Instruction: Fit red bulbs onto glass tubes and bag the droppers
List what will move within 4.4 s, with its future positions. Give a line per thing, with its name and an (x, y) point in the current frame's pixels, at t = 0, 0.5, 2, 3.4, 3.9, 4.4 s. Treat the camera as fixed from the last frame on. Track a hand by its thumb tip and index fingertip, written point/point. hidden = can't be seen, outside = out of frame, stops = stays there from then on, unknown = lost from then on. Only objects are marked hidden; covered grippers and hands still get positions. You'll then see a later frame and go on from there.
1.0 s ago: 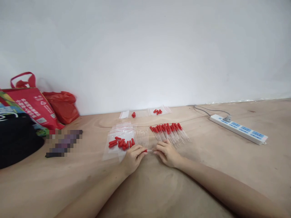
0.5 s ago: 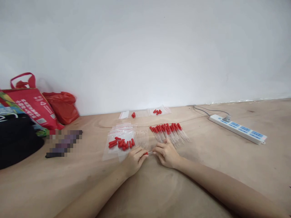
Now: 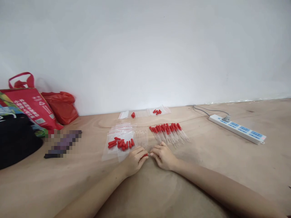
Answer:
glass tube: (151, 155) (156, 135) hidden hidden hidden hidden
red rubber bulb: hidden hidden hidden (142, 149) (142, 152) (144, 156)
glass tube: hidden hidden (144, 138) (149, 149) (150, 151) (150, 155)
left hand: (148, 155)/(148, 158) (135, 146)/(136, 140) (131, 142)/(128, 143) (143, 149)/(146, 150) (145, 152)/(146, 153) (147, 155)/(147, 157)
right hand: (151, 154)/(151, 157) (157, 134)/(157, 136) (146, 135)/(147, 136) (155, 150)/(150, 150) (156, 151)/(151, 151) (152, 154)/(152, 157)

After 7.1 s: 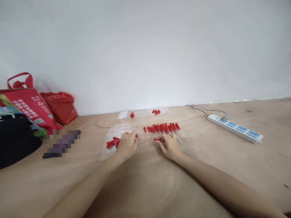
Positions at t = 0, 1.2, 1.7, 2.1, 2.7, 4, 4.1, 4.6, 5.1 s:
red rubber bulb: (158, 139) (151, 149) (151, 153) (152, 148) (153, 152) (149, 125) (149, 126) hidden hidden
glass tube: (138, 139) (144, 150) (145, 152) (145, 148) (145, 153) (152, 136) (152, 136) hidden hidden
left hand: (138, 138)/(138, 140) (140, 150)/(144, 153) (140, 152)/(145, 156) (142, 150)/(145, 150) (141, 153)/(142, 156) (134, 147)/(134, 143) (133, 147)/(134, 144) (127, 143)/(125, 138) (126, 144)/(124, 144)
right hand: (158, 141)/(158, 141) (150, 151)/(148, 151) (150, 155)/(148, 155) (150, 151)/(149, 150) (150, 155)/(149, 154) (147, 125)/(148, 125) (146, 126)/(147, 125) (146, 136)/(148, 138) (146, 136)/(147, 137)

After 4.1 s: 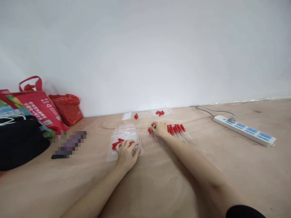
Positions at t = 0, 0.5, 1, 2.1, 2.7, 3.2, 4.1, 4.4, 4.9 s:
red rubber bulb: hidden hidden (129, 145) (146, 148) (148, 155) (148, 158) (159, 129) hidden hidden
glass tube: hidden hidden (148, 140) (154, 149) (155, 155) (155, 156) (162, 139) hidden hidden
left hand: (138, 148)/(139, 145) (132, 144)/(130, 139) (132, 145)/(129, 145) (146, 149)/(149, 148) (149, 155)/(151, 157) (150, 158)/(152, 160) (145, 154)/(144, 156) (146, 155)/(142, 160) (133, 141)/(136, 141)
right hand: (151, 127)/(152, 126) (151, 137)/(153, 139) (151, 137)/(152, 138) (159, 153)/(155, 152) (161, 154)/(155, 153) (160, 156)/(158, 159) (159, 134)/(159, 134) (156, 134)/(157, 132) (148, 138)/(150, 140)

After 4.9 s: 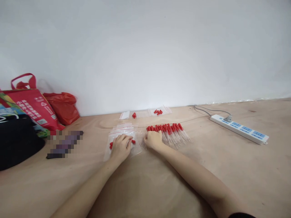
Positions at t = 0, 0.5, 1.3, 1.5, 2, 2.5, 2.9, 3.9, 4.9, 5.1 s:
red rubber bulb: (133, 142) (132, 139) (146, 149) (145, 148) (146, 147) (145, 146) (145, 150) (147, 154) (155, 128) hidden
glass tube: hidden (144, 139) (155, 147) (155, 147) (152, 151) (153, 147) (152, 151) (153, 154) (157, 137) hidden
left hand: (131, 141)/(133, 140) (132, 140)/(133, 141) (147, 153)/(145, 149) (147, 152)/(144, 149) (147, 151)/(145, 147) (147, 148)/(146, 146) (147, 152)/(148, 151) (149, 155)/(150, 156) (149, 159)/(151, 160) (139, 144)/(138, 146)
right hand: (146, 137)/(148, 139) (144, 136)/(147, 138) (158, 149)/(156, 149) (158, 149)/(156, 150) (155, 152)/(154, 152) (156, 149)/(155, 151) (155, 152)/(153, 154) (154, 155)/(154, 157) (155, 130)/(157, 129) (150, 133)/(151, 133)

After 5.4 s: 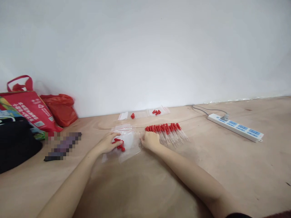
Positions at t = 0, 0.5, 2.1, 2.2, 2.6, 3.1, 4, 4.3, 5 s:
red rubber bulb: hidden hidden (131, 135) (133, 137) (146, 147) (143, 148) (145, 158) (145, 154) (166, 126)
glass tube: (142, 139) (143, 138) (159, 144) (158, 144) (157, 146) (152, 150) (153, 157) (152, 156) (168, 136)
heap of red rubber bulbs: (120, 145) (123, 144) (129, 142) (128, 142) (126, 142) stops
left hand: (121, 141)/(120, 136) (125, 148)/(124, 139) (131, 137)/(131, 137) unknown
right hand: (142, 138)/(146, 139) (146, 139)/(147, 140) (163, 146)/(160, 147) (163, 146)/(160, 147) (161, 149)/(158, 149) (157, 154)/(155, 154) (156, 156)/(154, 159) (155, 156)/(155, 159) (165, 131)/(165, 131)

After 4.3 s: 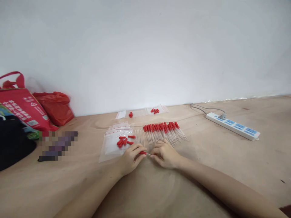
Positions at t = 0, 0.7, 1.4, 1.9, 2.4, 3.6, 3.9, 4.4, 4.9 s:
red rubber bulb: (143, 153) (164, 125) hidden hidden hidden hidden hidden hidden hidden
glass tube: (150, 155) (166, 135) hidden hidden hidden hidden hidden hidden hidden
red rubber bulb: (131, 137) (131, 137) (131, 137) (132, 132) (137, 149) (139, 154) (139, 155) (139, 159) (140, 153)
glass tube: hidden hidden hidden (142, 138) (153, 143) (148, 153) (148, 153) (148, 156) (147, 153)
left hand: (143, 154)/(147, 150) (143, 155)/(145, 155) (130, 135)/(131, 135) (132, 134)/(136, 131) (139, 151)/(135, 151) (142, 154)/(143, 156) (142, 155)/(144, 158) (144, 158)/(144, 161) (141, 154)/(143, 153)
right hand: (152, 155)/(153, 158) (163, 130)/(164, 130) (147, 136)/(149, 138) (143, 137)/(145, 137) (154, 143)/(154, 143) (153, 152)/(147, 152) (156, 151)/(147, 151) (151, 156)/(151, 159) (150, 154)/(149, 157)

